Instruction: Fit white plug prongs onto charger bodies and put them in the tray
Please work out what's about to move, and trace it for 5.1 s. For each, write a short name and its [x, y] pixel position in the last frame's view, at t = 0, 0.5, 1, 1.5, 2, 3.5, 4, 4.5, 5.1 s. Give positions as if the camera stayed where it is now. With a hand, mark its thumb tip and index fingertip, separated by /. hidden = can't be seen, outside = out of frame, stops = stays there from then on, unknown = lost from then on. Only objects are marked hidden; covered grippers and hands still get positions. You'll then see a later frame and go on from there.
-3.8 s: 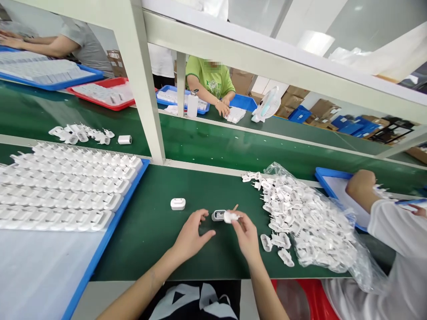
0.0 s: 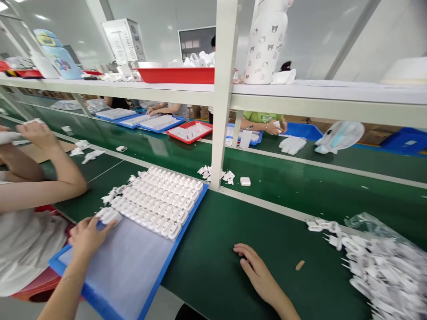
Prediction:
white charger body: [245, 181] [252, 182] [259, 225] [255, 228] [255, 228] [258, 249] [261, 252] [263, 257] [262, 258]
bunch of white plug prong caps: [215, 174] [215, 174] [215, 174] [249, 174] [265, 177] hidden hidden hidden hidden
white plug prong cap: hidden hidden hidden hidden hidden [305, 264] [279, 257] [295, 262] [265, 254]
right hand: [242, 259]/[234, 252] [256, 189]/[251, 178] [258, 224]/[259, 217] [294, 210]/[298, 208] [257, 183]/[258, 184] [313, 267]/[305, 260] [282, 251]/[280, 252] [298, 254]/[295, 261] [268, 256]/[264, 253]

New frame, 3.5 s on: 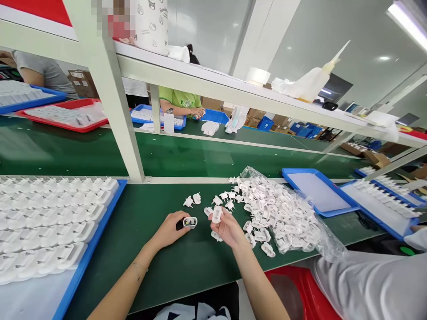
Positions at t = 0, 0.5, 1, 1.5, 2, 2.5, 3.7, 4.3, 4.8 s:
white plug prong cap: [217, 214] [202, 219] [213, 216] [193, 223] [192, 223] [194, 220] hidden hidden hidden
white charger body: hidden [8, 165] [8, 165] [8, 165] [8, 165] [8, 165] [8, 165] [110, 163] [130, 213]
left hand: [190, 226]/[192, 221] [189, 229]/[192, 223] [188, 227]/[194, 223] [191, 230]/[191, 226] [192, 231]/[192, 225] [190, 225]/[192, 222] outside [119, 164]/[116, 159] [134, 207]/[146, 199]
right hand: [220, 213]/[217, 212] [203, 214]/[203, 215] [214, 210]/[214, 216] [194, 224]/[192, 222] [195, 223]/[192, 224] [194, 227]/[192, 222] unknown

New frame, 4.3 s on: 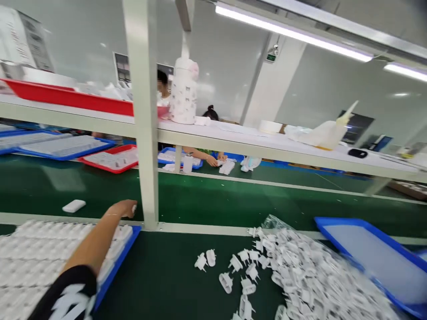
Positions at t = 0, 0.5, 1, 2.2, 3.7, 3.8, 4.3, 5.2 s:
white charger body: [133, 208] [139, 285] [188, 283] [190, 284] [179, 314] outside outside hidden
white plug prong cap: [211, 258] [213, 256] [219, 265] [220, 273] [186, 295] [180, 312] outside hidden
white charger body: [74, 206] [74, 206] [74, 206] [74, 206] [74, 206] [74, 206] [74, 206] [185, 212]
white plug prong cap: [201, 261] [201, 261] [201, 261] [201, 261] [201, 261] [201, 261] [198, 271] [233, 297]
left hand: [141, 207]/[139, 202] [145, 270]/[158, 258] [190, 289]/[195, 272] [192, 289]/[199, 279] [188, 309]/[192, 299] outside/[178, 315] outside [194, 214]/[186, 204]

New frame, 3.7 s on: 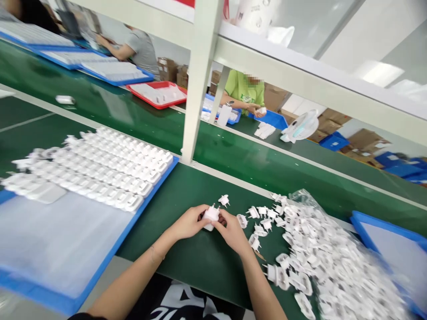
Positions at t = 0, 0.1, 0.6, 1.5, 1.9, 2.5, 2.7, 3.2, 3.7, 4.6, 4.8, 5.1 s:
white charger body: [210, 220] [205, 228] [50, 204] hidden hidden hidden hidden hidden hidden hidden hidden hidden
white plug prong cap: [213, 212] [208, 219] [43, 200] hidden hidden hidden hidden hidden hidden hidden hidden hidden
white charger body: [134, 125] [134, 125] [134, 125] [214, 155] [221, 195] [223, 210] [225, 206] [224, 209] [223, 209] [224, 209] [224, 210] [209, 225]
white plug prong cap: [224, 200] [224, 200] [220, 203] [255, 228] [257, 216] [248, 220] [246, 216] [240, 209] [225, 208] [225, 207] [225, 207] [208, 214]
left hand: [214, 221]/[217, 216] [203, 229]/[206, 221] [52, 207]/[35, 209] [226, 160]/[219, 150] [223, 189]/[230, 187] [220, 215]/[227, 205] [221, 209]/[228, 200] [224, 217]/[229, 192] [222, 216]/[225, 210] [226, 210]/[225, 209] [223, 212]/[224, 209] [202, 225]/[205, 221]
right hand: [215, 221]/[213, 217] [216, 220]/[214, 212] [220, 205]/[224, 201] [261, 231]/[254, 229] [262, 218]/[258, 216] [248, 223]/[248, 220] [246, 214]/[245, 214] [238, 209]/[239, 208] [226, 208]/[223, 206] [225, 210]/[224, 208] [225, 211]/[222, 207] [223, 221]/[217, 211]

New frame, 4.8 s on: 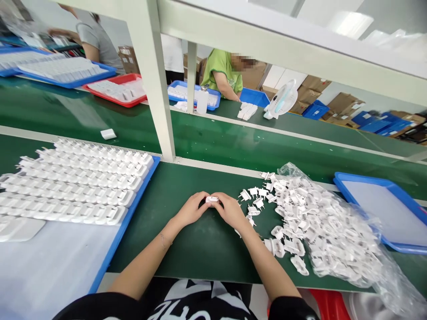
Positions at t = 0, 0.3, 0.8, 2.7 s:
white charger body: [211, 201] [198, 220] [32, 238] [0, 258]
white plug prong cap: [212, 198] [195, 210] [21, 236] outside
left hand: [211, 203]/[213, 200] [191, 222]/[194, 216] [27, 245]/[11, 253] [170, 251]/[169, 258]
right hand: [214, 201]/[210, 198] [211, 213]/[205, 204] [212, 239]/[206, 233] [233, 217]/[232, 208]

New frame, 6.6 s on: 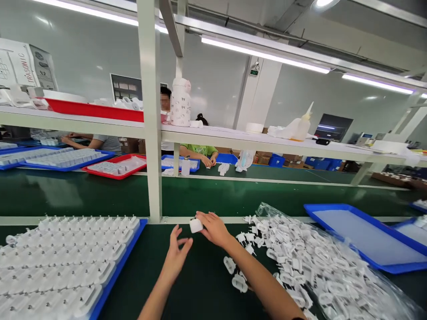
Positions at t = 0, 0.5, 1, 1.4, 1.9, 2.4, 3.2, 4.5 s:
white charger body: [196, 226] [211, 245] [192, 244] [186, 247] [189, 243] [188, 242] [191, 237] [211, 237]
white plug prong cap: hidden [230, 262] [224, 263] [225, 262] [218, 242] [212, 240] [205, 245] [201, 237]
left hand: [190, 241]/[184, 230] [207, 256]/[208, 250] [203, 260]/[206, 251] [204, 263]/[208, 253] [206, 259]/[208, 246] [206, 262]/[205, 237] [207, 255]/[203, 253] [199, 239]/[199, 232]
right hand: [200, 228]/[195, 216] [232, 260]/[228, 252] [229, 267]/[222, 255] [224, 266]/[218, 250] [218, 242]/[219, 243] [212, 242]/[213, 240] [206, 245]/[203, 245] [200, 254]/[202, 234]

